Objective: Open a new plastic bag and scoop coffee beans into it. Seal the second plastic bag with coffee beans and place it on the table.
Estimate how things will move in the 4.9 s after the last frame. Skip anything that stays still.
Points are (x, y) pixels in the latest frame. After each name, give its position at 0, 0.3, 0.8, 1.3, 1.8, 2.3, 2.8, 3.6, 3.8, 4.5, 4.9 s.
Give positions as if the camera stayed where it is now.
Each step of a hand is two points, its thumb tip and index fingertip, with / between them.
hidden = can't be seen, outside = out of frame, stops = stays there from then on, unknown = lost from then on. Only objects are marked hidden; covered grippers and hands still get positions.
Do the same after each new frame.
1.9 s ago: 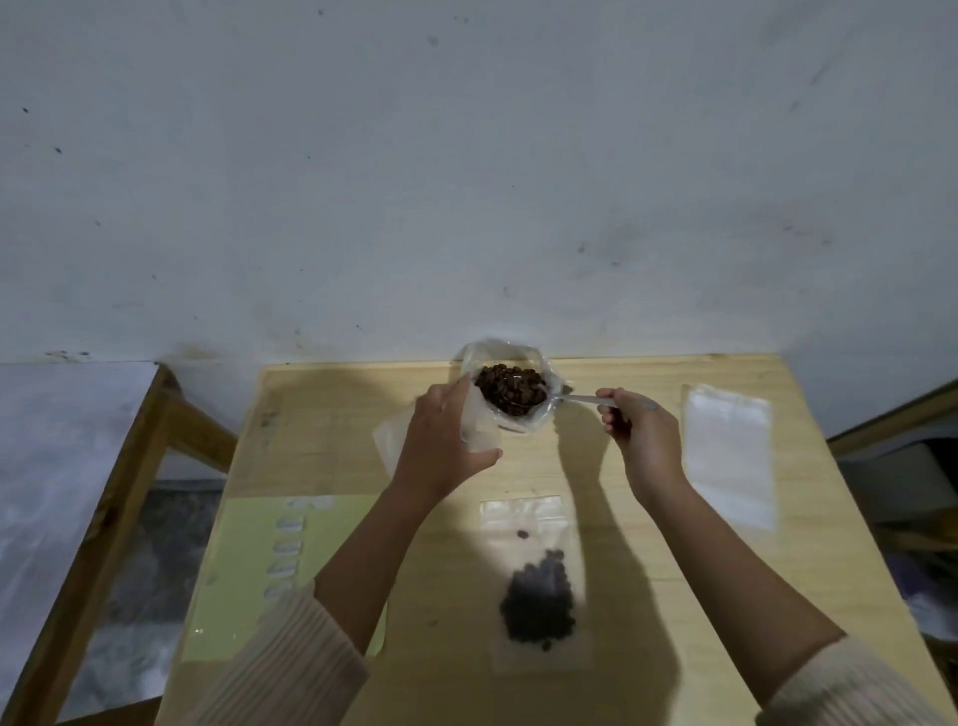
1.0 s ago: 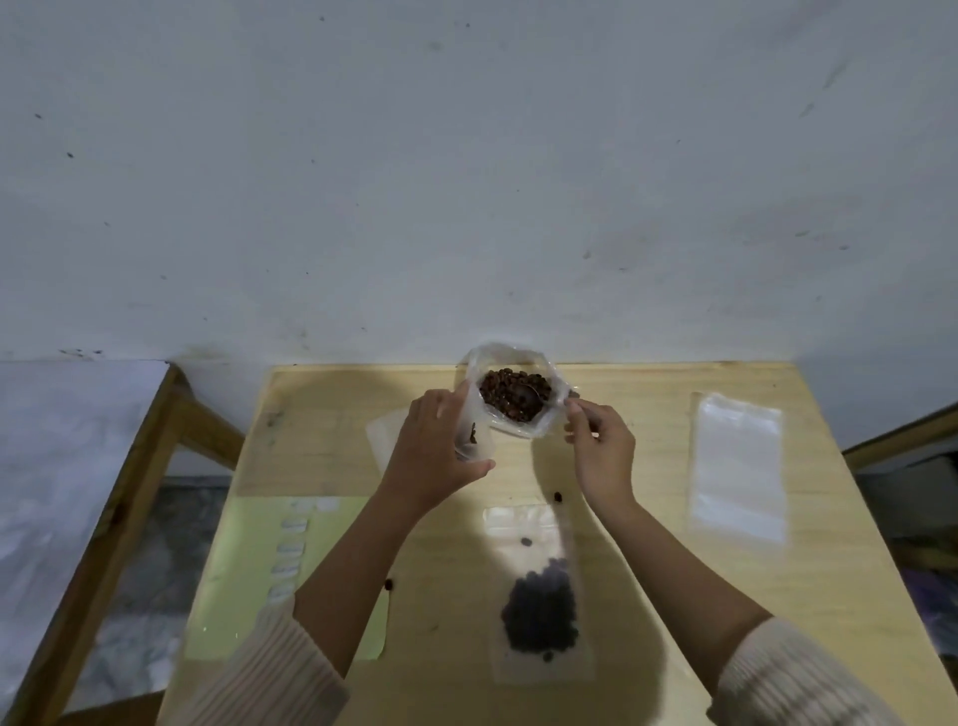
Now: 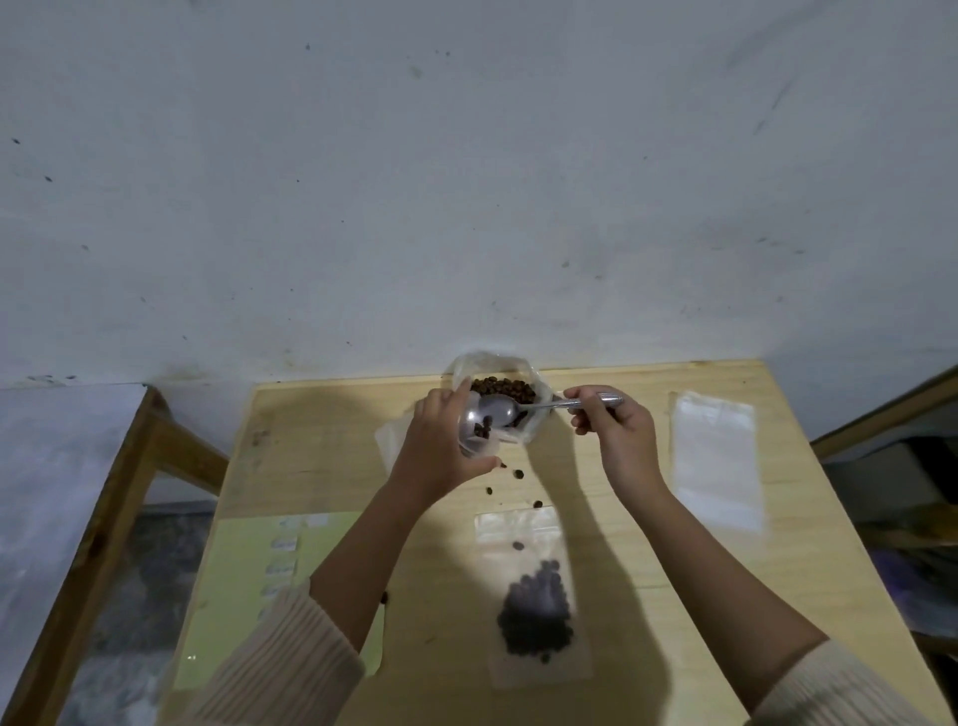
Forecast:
metal spoon: (542, 406) (555, 406) (532, 413) (520, 426) stops
clear zip-top plastic bag: (439, 434) (421, 436) (420, 432) (461, 422) (465, 405) (454, 422) (439, 442) (468, 455) (455, 468) (525, 596) (531, 594)
left hand: (500, 462)/(470, 380) (484, 461)/(448, 375) (479, 461)/(438, 375) (498, 446)/(461, 364) (437, 386)/(437, 355) (419, 358)/(425, 353) (413, 367)/(426, 375) (466, 398)/(465, 381) (442, 403)/(440, 377) (491, 543)/(483, 518) (523, 433)/(514, 412)
right hand: (584, 392)/(568, 397) (602, 404)/(587, 404) (569, 425)/(564, 418) (481, 437)/(467, 436) (515, 385)/(499, 389) (513, 365)/(503, 357) (481, 386)/(485, 378) (493, 399)/(499, 401) (520, 423)/(524, 412) (553, 525)/(561, 517) (632, 468)/(625, 471)

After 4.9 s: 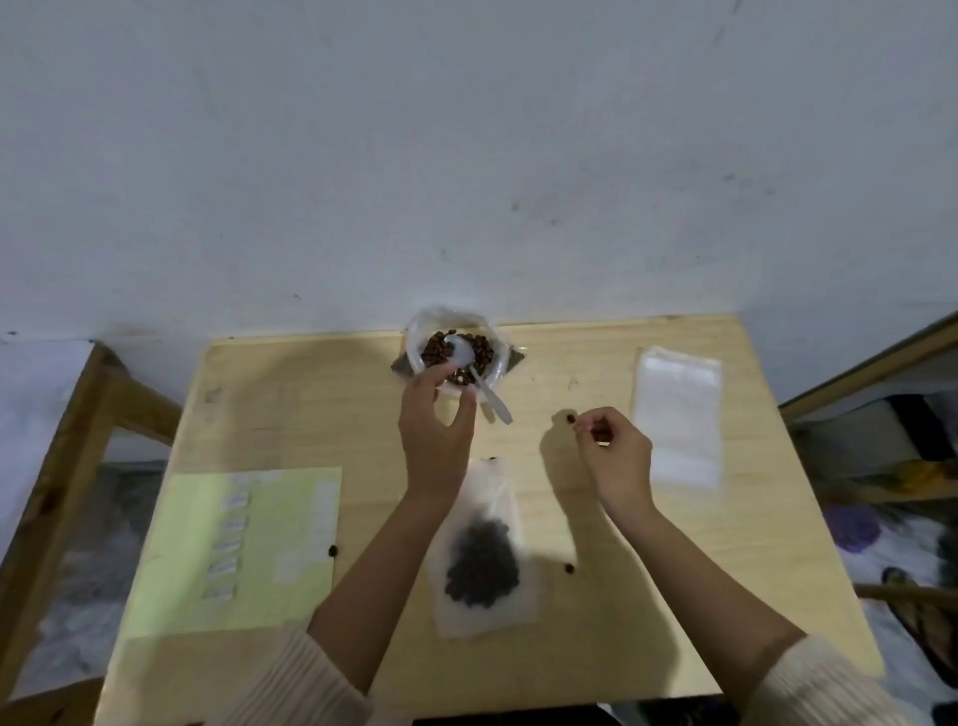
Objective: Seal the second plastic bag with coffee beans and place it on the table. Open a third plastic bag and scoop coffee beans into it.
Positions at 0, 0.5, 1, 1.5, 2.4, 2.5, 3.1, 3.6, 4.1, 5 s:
clear zip-top plastic bag: (678, 419) (680, 414) (699, 405) (590, 384) (379, 367) (379, 367) (398, 390) (393, 376) (376, 377) (337, 378)
left hand: (467, 387)/(458, 366) (668, 416)/(651, 388) (677, 380)/(659, 349) (549, 329)/(557, 295) (383, 350)/(383, 326) (380, 349)/(381, 324) (384, 354)/(392, 361) (366, 359)/(378, 339) (412, 448)/(384, 288) (390, 397)/(354, 324)
right hand: (584, 424)/(577, 427) (714, 413)/(716, 399) (729, 382)/(745, 366) (630, 321)/(640, 316) (390, 313)/(381, 343) (392, 312)/(380, 341) (402, 340)/(392, 367) (411, 358)/(419, 379) (405, 361)/(411, 367) (416, 351)/(419, 357)

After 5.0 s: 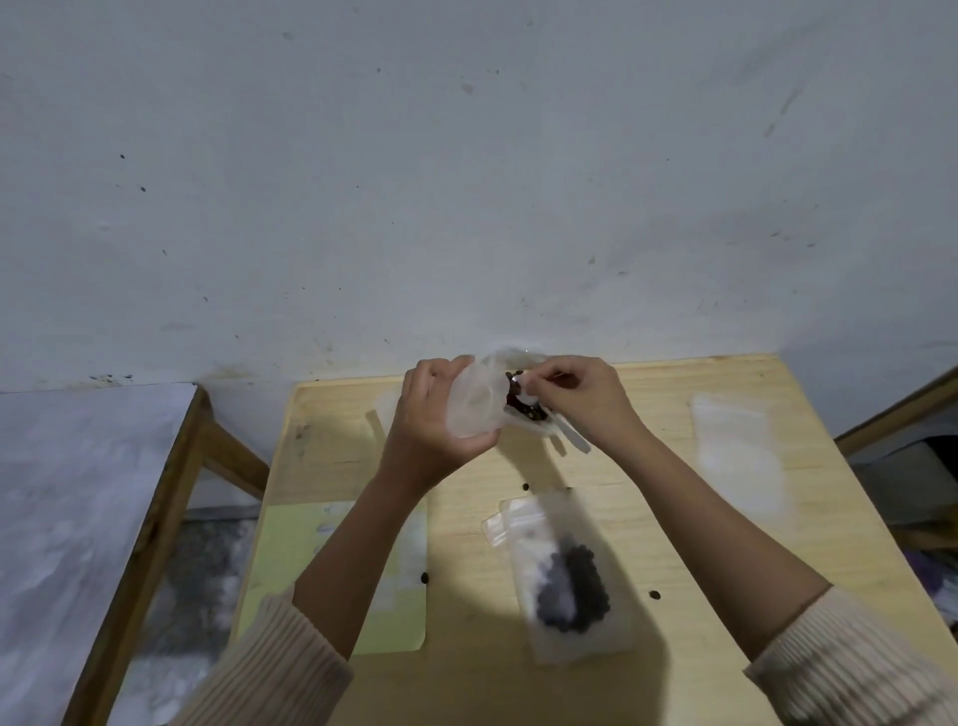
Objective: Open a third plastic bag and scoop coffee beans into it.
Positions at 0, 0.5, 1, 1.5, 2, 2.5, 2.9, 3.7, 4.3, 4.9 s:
metal spoon: (554, 418) (560, 395) (555, 402) (582, 388) (600, 383) (549, 410) (578, 394) (556, 394) (569, 399) (573, 387)
clear zip-top plastic bag: (454, 406) (456, 419) (450, 418) (443, 424) (458, 420) (432, 436) (444, 429) (427, 431) (431, 426) (437, 419)
left hand: (497, 423)/(467, 359) (514, 436)/(474, 371) (507, 430)/(457, 369) (501, 439)/(470, 369) (514, 443)/(488, 369) (490, 447)/(453, 381) (499, 447)/(469, 375) (484, 441)/(446, 375) (485, 438)/(452, 369) (492, 449)/(460, 378)
right hand: (522, 382)/(524, 387) (578, 403)/(574, 404) (581, 405)/(567, 409) (628, 385)/(622, 396) (639, 376)/(630, 385) (566, 414)/(559, 423) (618, 392)/(613, 400) (586, 396)/(568, 401) (607, 401)/(611, 414) (617, 385)/(606, 396)

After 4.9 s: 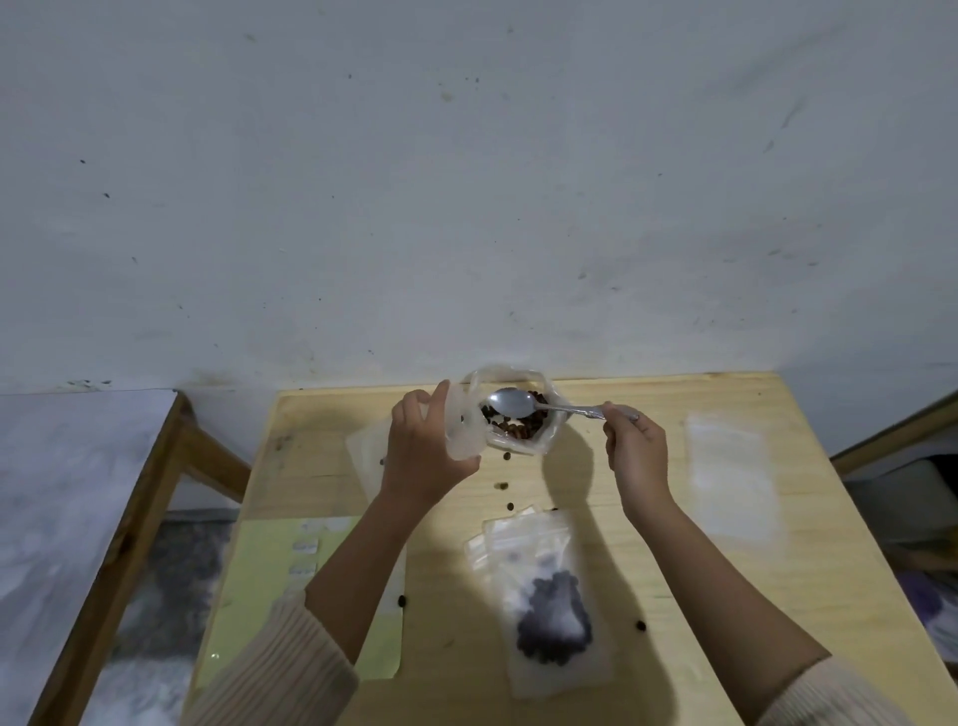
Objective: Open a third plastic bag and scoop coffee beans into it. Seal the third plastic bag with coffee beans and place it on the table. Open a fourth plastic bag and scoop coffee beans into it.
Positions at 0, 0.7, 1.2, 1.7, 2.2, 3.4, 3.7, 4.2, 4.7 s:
metal spoon: (560, 407) (537, 435) stops
clear zip-top plastic bag: (419, 436) (425, 439) (457, 439) (455, 483) (458, 483) (513, 549) (533, 577) (547, 594) (546, 600)
left hand: (475, 469)/(444, 394) (483, 465)/(435, 392) (524, 470)/(466, 374) (441, 414)/(442, 411) (440, 413)/(442, 421) (486, 483)/(479, 449) (503, 508)/(500, 484) (495, 514)/(479, 498) (714, 453)/(698, 427)
right hand: (606, 406)/(594, 418) (604, 444)/(594, 442) (498, 428)/(496, 435) (488, 448)/(490, 419) (486, 433)/(500, 411) (549, 491)/(551, 477) (574, 512)/(571, 507) (575, 511)/(562, 492) (771, 466)/(763, 451)

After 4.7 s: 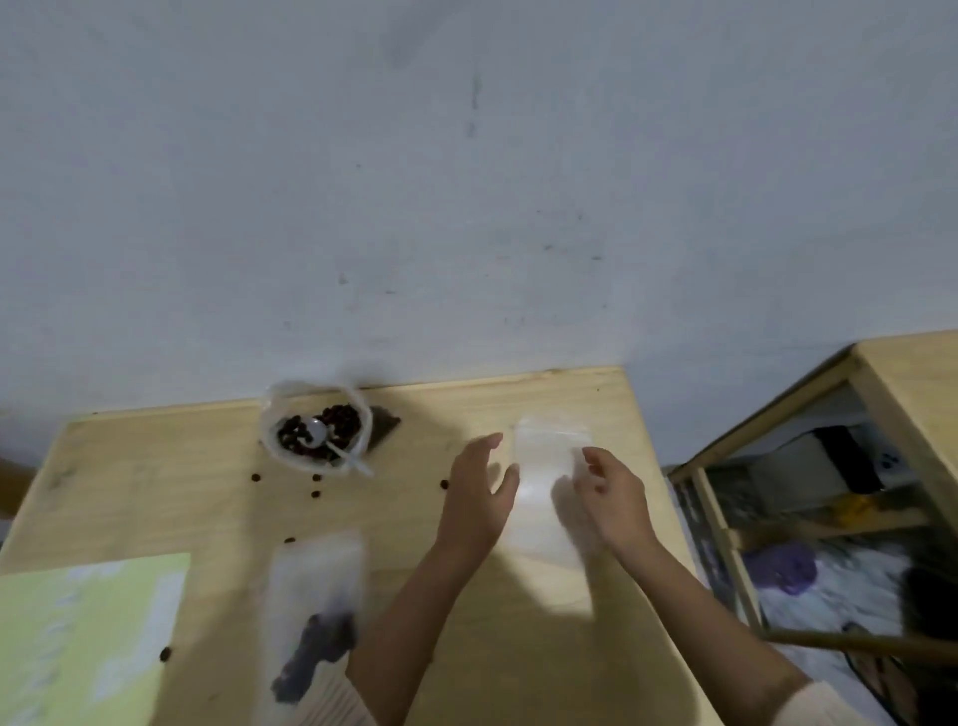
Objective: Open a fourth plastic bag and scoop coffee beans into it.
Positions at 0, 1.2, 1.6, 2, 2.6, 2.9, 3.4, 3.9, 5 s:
clear zip-top plastic bag: (548, 488) (474, 467) (253, 472) (153, 496) (160, 500) (188, 490) (181, 504) (165, 504) (185, 489)
left hand: (512, 465)/(502, 437) (430, 401)/(417, 372) (207, 422)/(216, 398) (147, 490)/(138, 449) (132, 495)/(152, 451) (170, 486)/(167, 478) (142, 475)/(153, 479) (166, 571)/(164, 432) (221, 551)/(191, 431)
right hand: (578, 473)/(578, 455) (498, 426)/(493, 392) (250, 399)/(252, 395) (141, 438)/(151, 440) (165, 453)/(156, 456) (200, 463)/(193, 472) (206, 495)/(191, 537) (193, 490)/(203, 510) (155, 501)/(212, 462)

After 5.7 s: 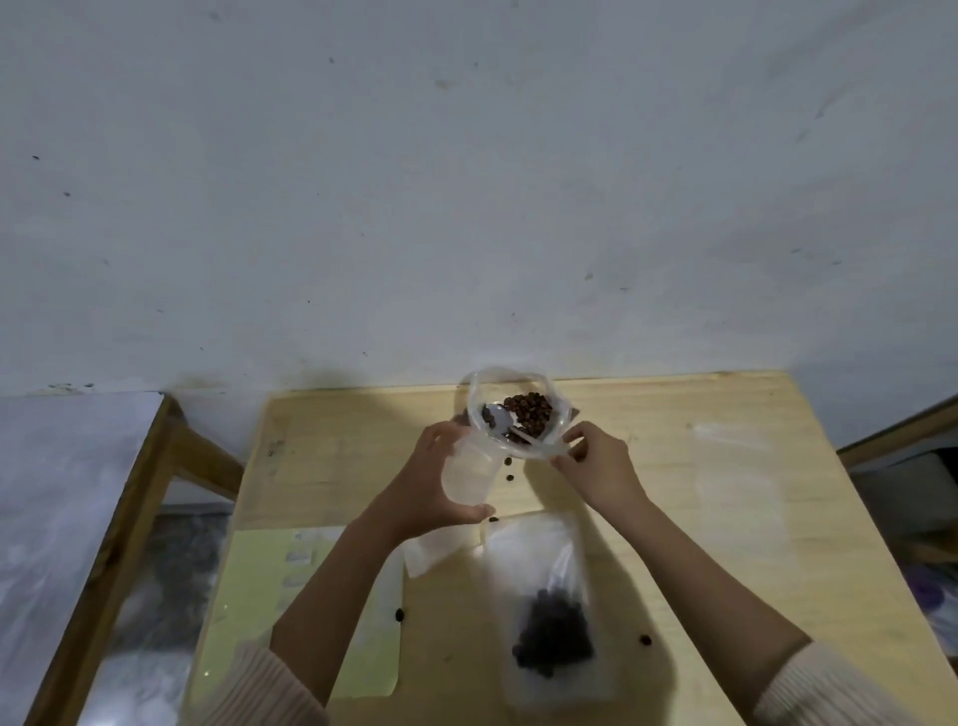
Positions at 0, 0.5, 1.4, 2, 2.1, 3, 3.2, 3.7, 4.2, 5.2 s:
metal spoon: (524, 436) (530, 416) (565, 423) (583, 419) (584, 428) (563, 434) (552, 435) (577, 430) (568, 419) (573, 436)
clear zip-top plastic bag: (454, 497) (484, 487) (491, 492) (489, 491) (488, 491) (487, 495) stops
left hand: (495, 514)/(476, 433) (527, 477)/(495, 413) (541, 490)/(493, 421) (538, 485)/(494, 422) (540, 486)/(496, 422) (540, 500)/(497, 425) (537, 499)/(492, 425) (538, 495)/(501, 433) (538, 498)/(499, 428) (531, 499)/(490, 423)
right hand: (555, 454)/(563, 443) (546, 413)/(540, 409) (607, 423)/(587, 424) (635, 406)/(619, 412) (637, 414)/(620, 419) (594, 430)/(574, 431) (586, 430)/(567, 430) (628, 410)/(612, 419) (605, 420)/(588, 418) (629, 413)/(611, 424)

